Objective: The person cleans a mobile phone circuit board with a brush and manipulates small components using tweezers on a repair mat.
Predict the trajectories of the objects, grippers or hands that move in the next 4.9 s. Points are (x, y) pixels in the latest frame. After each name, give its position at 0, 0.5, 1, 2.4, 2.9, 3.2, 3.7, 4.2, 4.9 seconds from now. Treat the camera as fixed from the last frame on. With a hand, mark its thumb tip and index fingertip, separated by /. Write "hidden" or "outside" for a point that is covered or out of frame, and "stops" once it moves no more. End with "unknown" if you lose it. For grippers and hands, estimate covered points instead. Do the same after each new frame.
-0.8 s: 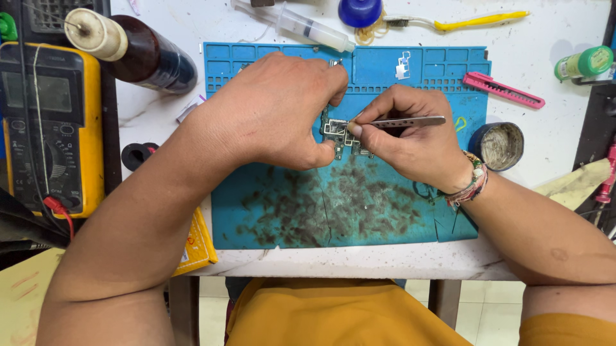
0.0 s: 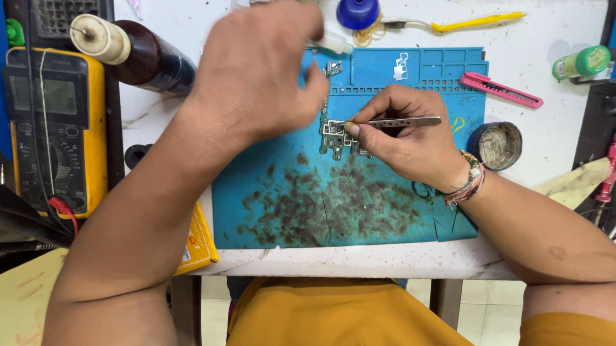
left hand: (309, 66)/(305, 44) (319, 147)/(322, 99) (321, 147)/(322, 100) (322, 148)/(323, 101) (316, 155)/(318, 105) stops

